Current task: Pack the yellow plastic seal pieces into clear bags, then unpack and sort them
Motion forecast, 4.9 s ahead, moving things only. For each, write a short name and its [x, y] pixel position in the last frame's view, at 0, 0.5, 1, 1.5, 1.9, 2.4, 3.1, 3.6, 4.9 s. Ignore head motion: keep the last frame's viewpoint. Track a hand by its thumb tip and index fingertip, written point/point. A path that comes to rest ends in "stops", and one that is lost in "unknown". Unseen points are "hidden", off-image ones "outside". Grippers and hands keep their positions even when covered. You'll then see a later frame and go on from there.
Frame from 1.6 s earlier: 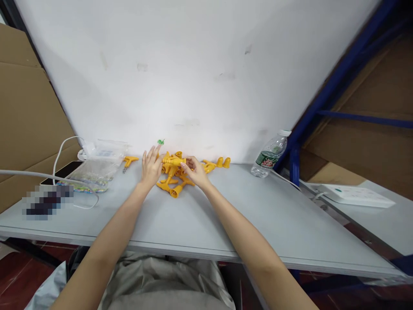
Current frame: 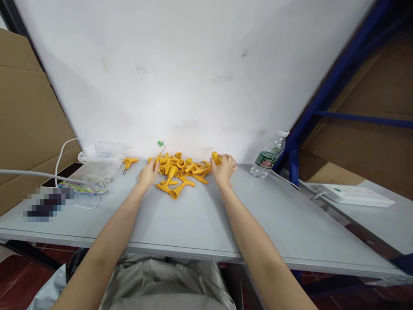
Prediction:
yellow T-handle corkscrew: [156, 164] [140, 161] [136, 159] [132, 157] [137, 161] stops
yellow plastic cone cap: [216, 158] [223, 168] stops
left hand: [158, 164]/[158, 161] [148, 165]/[145, 157] unknown
right hand: [213, 160]/[215, 157] [223, 170]/[225, 170] [220, 173]/[217, 172] [221, 173]/[218, 172] [221, 173]/[218, 172] [221, 173]/[218, 172] [219, 168]/[217, 167] [216, 168]/[213, 166] [182, 169]/[179, 164]

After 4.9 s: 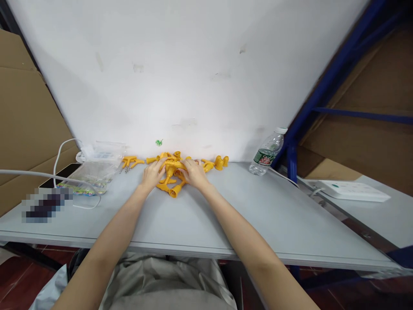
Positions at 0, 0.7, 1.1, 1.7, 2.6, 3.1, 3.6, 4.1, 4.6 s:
yellow T-handle corkscrew: [162, 162] [165, 169] [164, 169] [165, 169] [145, 164] [141, 159] [133, 157] [137, 161] [138, 162]
yellow plastic cone cap: [177, 164] [180, 166] [179, 166] [180, 167] [240, 164] [227, 165] stops
left hand: [163, 167]/[166, 159] [167, 171]/[169, 165] [166, 170]/[169, 164] [166, 172]/[168, 165] [150, 166]/[150, 163] [153, 166]/[143, 155] [144, 165]/[141, 154] [138, 170]/[142, 162] [139, 164]/[139, 160]
right hand: [180, 168]/[178, 163] [185, 166]/[181, 165] [186, 165]/[181, 166] [181, 168]/[179, 163] [235, 163]/[239, 162] [228, 171]/[228, 169] [225, 172]/[223, 170] stops

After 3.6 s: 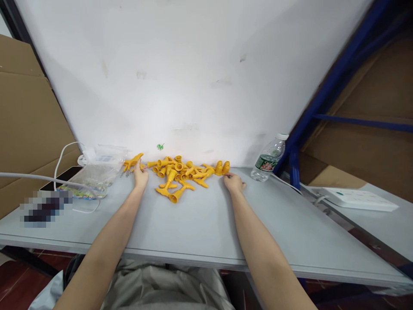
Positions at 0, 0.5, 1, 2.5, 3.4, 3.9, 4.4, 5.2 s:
yellow plastic cone cap: hidden hidden hidden [179, 167] [180, 169] [180, 170] [211, 163] [224, 172]
left hand: [145, 169]/[142, 157] [139, 174]/[143, 166] [140, 168]/[140, 163] [167, 170]/[168, 167] [166, 173]/[167, 165] [166, 173]/[166, 166] [158, 169]/[157, 167] unknown
right hand: [227, 177]/[224, 175] [227, 177]/[224, 175] [228, 176]/[226, 174] [181, 172]/[179, 163] [182, 172]/[179, 169] [183, 172]/[179, 169] [208, 163]/[209, 160] [220, 175]/[224, 173]

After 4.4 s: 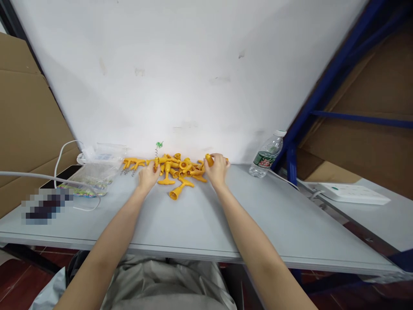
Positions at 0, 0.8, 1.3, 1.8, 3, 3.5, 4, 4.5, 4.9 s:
clear water bottle with green label: [267, 155] [267, 155] [267, 155] [267, 155] [267, 155] [267, 155] [275, 154] stops
yellow T-handle corkscrew: [156, 164] hidden hidden hidden [133, 161] stops
yellow plastic cone cap: [210, 160] [223, 169] stops
right hand: [206, 160]/[208, 157] [218, 172]/[222, 170] [222, 174]/[226, 171] [223, 173]/[222, 173] [222, 174]/[220, 172] [242, 171]/[239, 168] [253, 173]/[251, 171] [245, 167]/[242, 164] [188, 166]/[188, 160]

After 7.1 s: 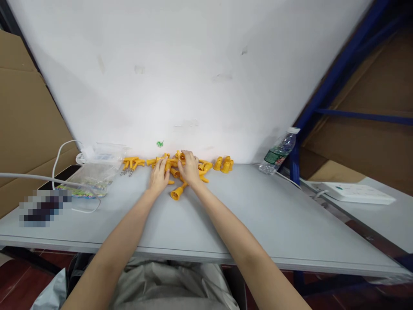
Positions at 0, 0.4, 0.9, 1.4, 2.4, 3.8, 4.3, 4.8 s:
yellow T-handle corkscrew: [167, 161] [161, 160] [162, 161] [162, 164] [166, 169] [155, 168] [149, 164] [131, 160]
yellow plastic cone cap: [180, 157] [178, 163] [178, 165] [180, 164] [181, 168] [231, 170] [228, 169] [228, 168]
left hand: [168, 170]/[168, 157] [165, 166]/[165, 158] [161, 166]/[163, 160] [161, 168]/[163, 163] [166, 172]/[168, 167] [157, 170]/[157, 168] [152, 168]/[152, 163] [144, 162]/[135, 151]
right hand: [181, 161]/[179, 151] [182, 162]/[182, 157] [181, 164]/[180, 163] [182, 167]/[178, 162] [183, 170]/[180, 169] [229, 172]/[231, 170] [227, 174]/[227, 174] [227, 176]/[227, 176]

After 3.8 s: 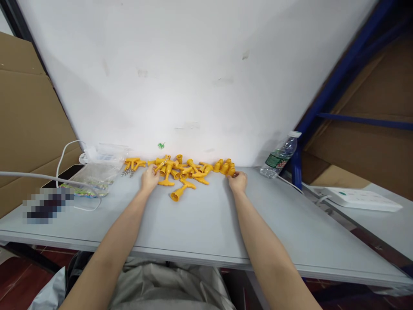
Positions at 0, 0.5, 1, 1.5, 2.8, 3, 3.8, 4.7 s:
yellow T-handle corkscrew: [156, 169] [150, 165] [132, 160] [136, 161] stops
yellow corkscrew with cone cap: [180, 191] [180, 191] [180, 191] [180, 191] [181, 191] [181, 190] [185, 171] [176, 166]
left hand: [157, 171]/[157, 169] [153, 168]/[153, 164] [145, 162]/[136, 152] [137, 169]/[141, 161] [141, 172]/[146, 165] [144, 169]/[148, 163] [177, 176]/[179, 166] [168, 169]/[170, 161]
right hand: [229, 175]/[232, 173] [228, 177]/[228, 177] [227, 178]/[228, 178] [228, 178]/[228, 177] [186, 172]/[183, 168] [189, 176]/[182, 174] [179, 171]/[179, 168] [186, 167]/[189, 168]

